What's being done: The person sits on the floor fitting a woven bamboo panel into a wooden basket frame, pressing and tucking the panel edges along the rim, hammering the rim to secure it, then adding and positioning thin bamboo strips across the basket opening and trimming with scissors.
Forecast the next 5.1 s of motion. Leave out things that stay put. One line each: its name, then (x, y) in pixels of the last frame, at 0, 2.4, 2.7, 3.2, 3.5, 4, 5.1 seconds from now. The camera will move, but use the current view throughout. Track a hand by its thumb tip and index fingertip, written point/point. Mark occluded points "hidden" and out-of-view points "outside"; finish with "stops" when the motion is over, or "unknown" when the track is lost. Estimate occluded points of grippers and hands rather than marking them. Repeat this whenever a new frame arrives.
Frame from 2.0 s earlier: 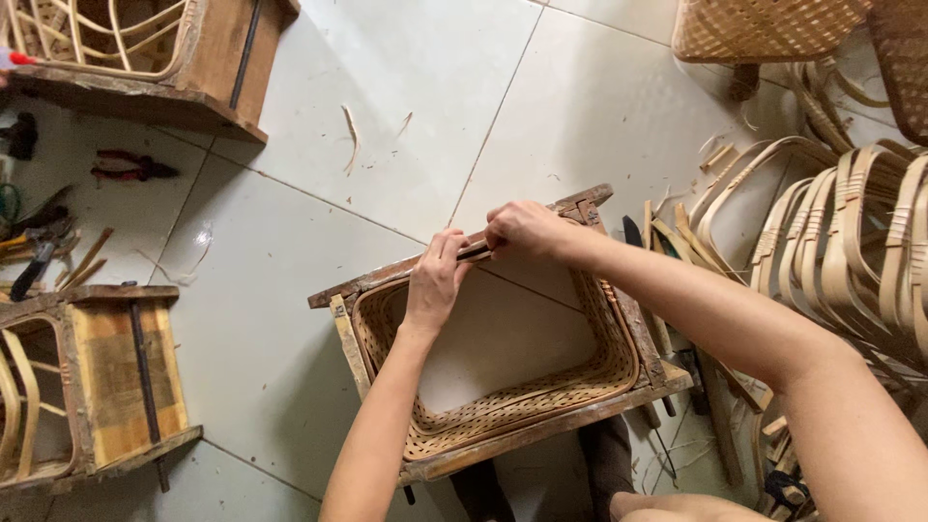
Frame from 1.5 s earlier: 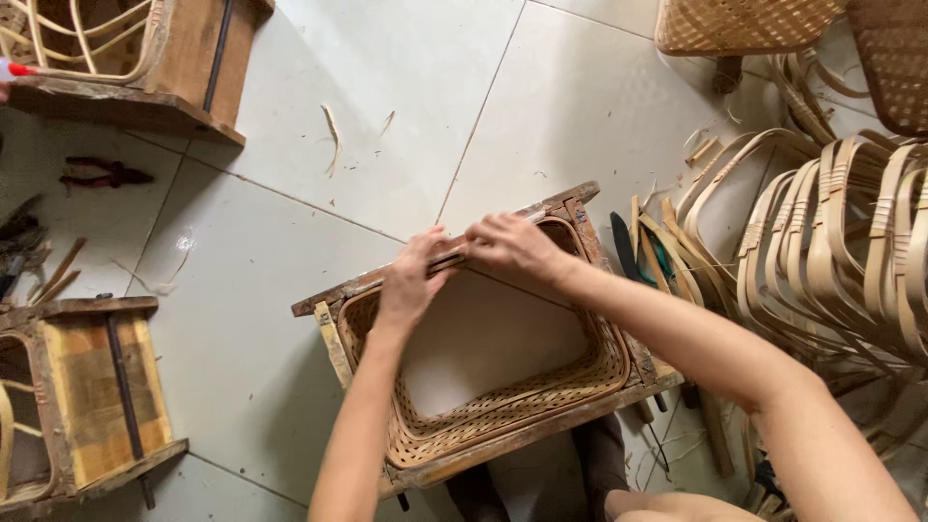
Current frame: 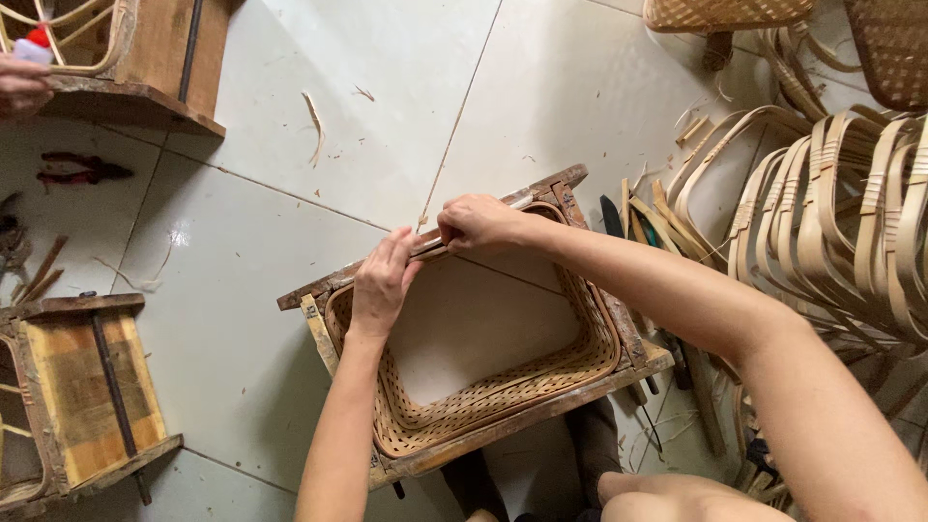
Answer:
wooden frame with woven basket: (476, 326) (476, 326) (476, 326) (460, 311) (456, 309) (475, 305) (475, 305)
rectangular bamboo rim hoop: hidden hidden outside outside outside (554, 281) (469, 280)
left hand: (419, 259)/(414, 233) (438, 415)/(444, 395) (456, 405)/(466, 386) (458, 405)/(472, 386) (472, 422)/(479, 389) (427, 379)/(431, 350) (443, 446)/(414, 416)
right hand: (452, 244)/(452, 239) outside (893, 445)/(898, 434) (907, 339)/(924, 310) outside (531, 409)/(480, 395) (483, 414)/(447, 405)

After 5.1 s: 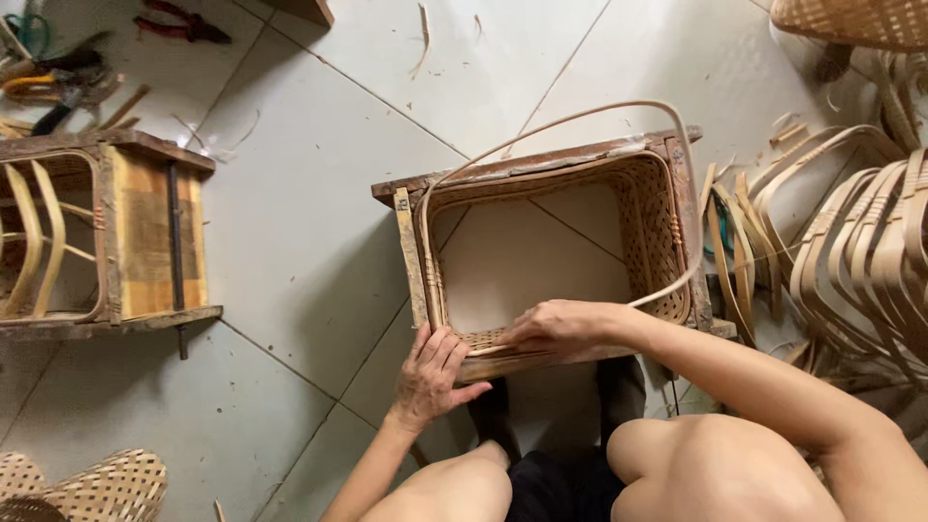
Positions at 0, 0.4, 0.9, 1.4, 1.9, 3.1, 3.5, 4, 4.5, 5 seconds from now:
wooden frame with woven basket: (544, 254) (544, 254) (541, 262) (533, 263) (532, 263) (534, 261) (528, 260) (533, 261) (524, 271) (529, 269)
rectangular bamboo rim hoop: (558, 225) (554, 232) (549, 245) (535, 236) (538, 253) (541, 260) stops
left hand: (486, 379)/(465, 344) (485, 378)/(462, 348) (475, 393)/(461, 360) (476, 396)/(460, 364) (479, 396)/(459, 366) (482, 391)/(457, 366) (479, 388)/(457, 361) (482, 387)/(462, 360) (483, 383)/(463, 356) (485, 394)/(465, 366)
right hand: (534, 356)/(499, 342) (520, 353)/(495, 344) (661, 187)/(672, 173) (659, 169)/(667, 175) (669, 255)/(695, 229) (625, 355)/(615, 343) (682, 351)/(664, 326) (672, 340)/(657, 322) (682, 372)/(661, 327) (531, 177)/(523, 151)

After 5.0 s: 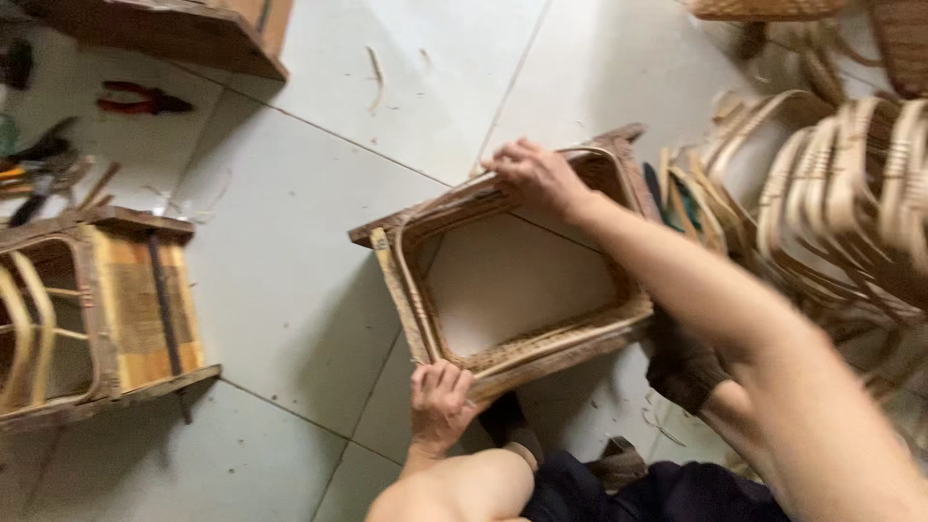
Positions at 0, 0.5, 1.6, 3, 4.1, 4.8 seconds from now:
rectangular bamboo rim hoop: (519, 261) (523, 265) (531, 279) (506, 287) (505, 281) (510, 279)
left hand: (491, 398)/(466, 373) (406, 279)/(389, 278) (449, 247)/(443, 222) (525, 254)/(524, 245) (526, 230)/(523, 230) (528, 229)/(513, 183)
right hand: (496, 182)/(485, 159) (505, 209)/(502, 204) (514, 227)/(508, 222) (630, 220)/(631, 219) (628, 194)/(612, 158) (699, 316)/(659, 299)

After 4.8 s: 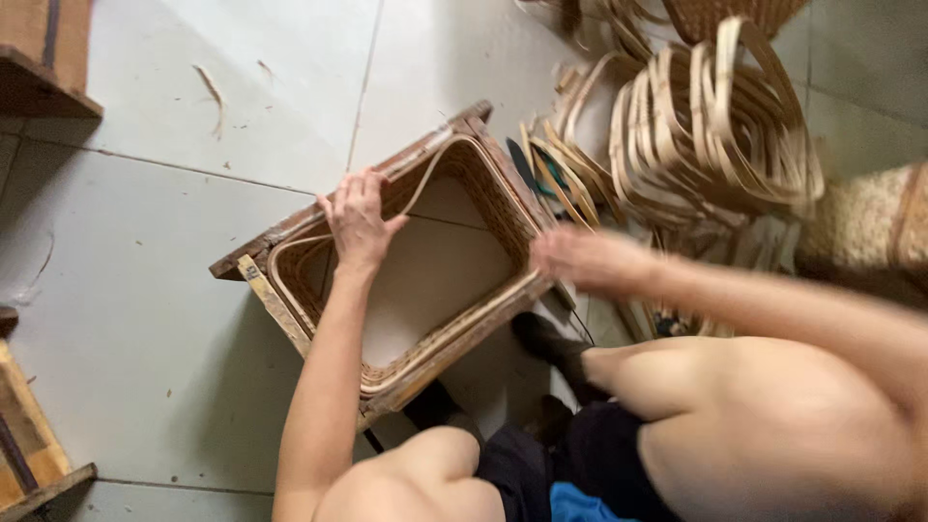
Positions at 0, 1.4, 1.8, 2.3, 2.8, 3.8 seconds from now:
wooden frame with woven basket: (397, 268) (411, 239) (407, 235) (405, 252) (408, 262) (414, 251)
rectangular bamboo rim hoop: (403, 268) (412, 247) (412, 244) (413, 262) (411, 269) (415, 252)
left hand: (408, 216)/(381, 173) (424, 200)/(379, 180) (422, 207)/(377, 169) (423, 200)/(384, 182) (418, 203)/(381, 182) (467, 298)/(461, 293)
right hand: (570, 256)/(534, 250) (439, 356)/(441, 347) (436, 357)/(435, 346) (432, 371)/(433, 358) (432, 362)/(436, 348) (547, 265)/(542, 259)

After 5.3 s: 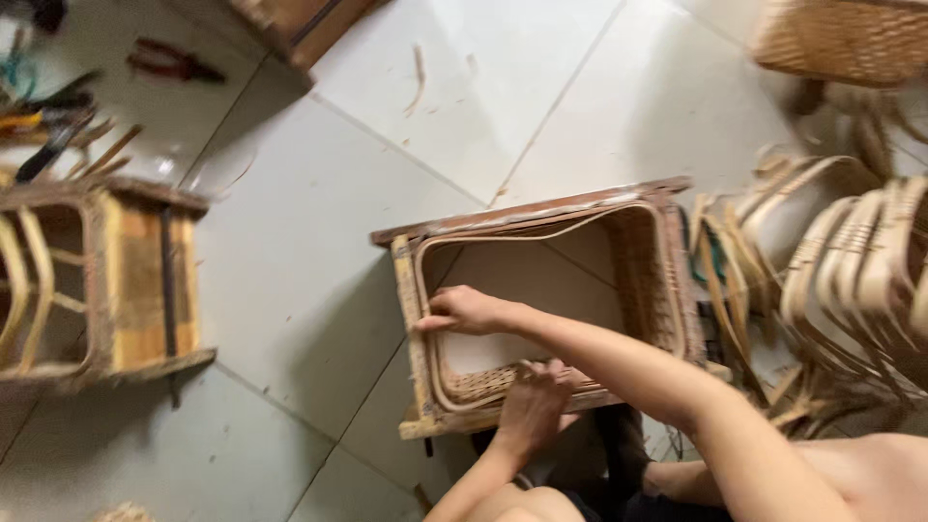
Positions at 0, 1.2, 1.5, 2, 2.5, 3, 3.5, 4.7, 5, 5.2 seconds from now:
wooden frame with woven basket: (548, 307) (494, 270) (491, 277) (531, 298) (531, 298) (531, 298) (531, 298) (531, 298) (516, 294) (491, 281)
rectangular bamboo rim hoop: (548, 307) (490, 268) (487, 277) (512, 302) (510, 301) (521, 299) (513, 302) (513, 302) (503, 298) (478, 280)
black-bladed knife: (689, 268) (689, 268) (688, 251) (723, 244) (666, 261) (685, 261) (706, 297) (750, 356) (686, 415) (676, 424)
left hand: (581, 418)/(577, 364) (548, 376)/(563, 344) (544, 382)/(568, 346) (608, 252)/(584, 240) (629, 233)/(588, 234) (637, 233)/(601, 234) (627, 265)/(576, 251) (646, 308)/(615, 307) (602, 395)/(620, 352) (560, 384)/(585, 345)
right hand: (418, 328)/(435, 319) (708, 360)/(698, 344) (662, 268)/(664, 250) (708, 245)/(708, 244) (650, 278)/(660, 277) (652, 272)/(653, 267) (670, 309)/(678, 308) (699, 338)/(702, 336) (655, 413)/(660, 411) (670, 400)/(669, 398)

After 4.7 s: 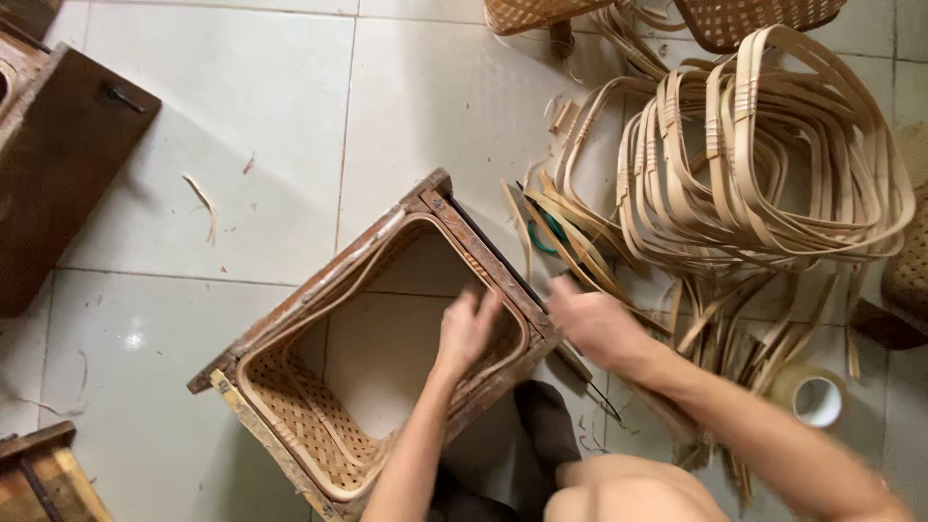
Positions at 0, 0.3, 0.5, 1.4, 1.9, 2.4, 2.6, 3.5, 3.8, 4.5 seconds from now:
wooden frame with woven basket: (380, 355) (375, 348) (355, 342) (397, 346) (381, 366) stops
rectangular bamboo rim hoop: (380, 358) (372, 353) (348, 345) (397, 344) (380, 362) stops
black-bladed knife: (568, 316) (588, 369) (577, 386) (577, 386) hidden hidden hidden hidden hidden hidden
thin bamboo strip: hidden hidden hidden (630, 223) (461, 381) (367, 328) (378, 315) (373, 294) (381, 305) (371, 286)
left hand: (502, 294)/(486, 302) (512, 389)/(507, 342) (475, 396)/(478, 349) (534, 427)/(497, 404) (525, 407)/(490, 352) (471, 335)/(464, 310) (481, 320)/(470, 297) (475, 305)/(463, 290) (465, 309)/(452, 295) (453, 280)/(460, 279)
right hand: (554, 301)/(559, 296) (580, 371)/(586, 365) (584, 354)/(585, 351) (702, 221)/(701, 227) (370, 319)/(343, 277) (227, 323)/(255, 301) (249, 315)/(281, 293) (303, 288)/(288, 270) (321, 288)/(319, 280) (363, 284)/(329, 267)

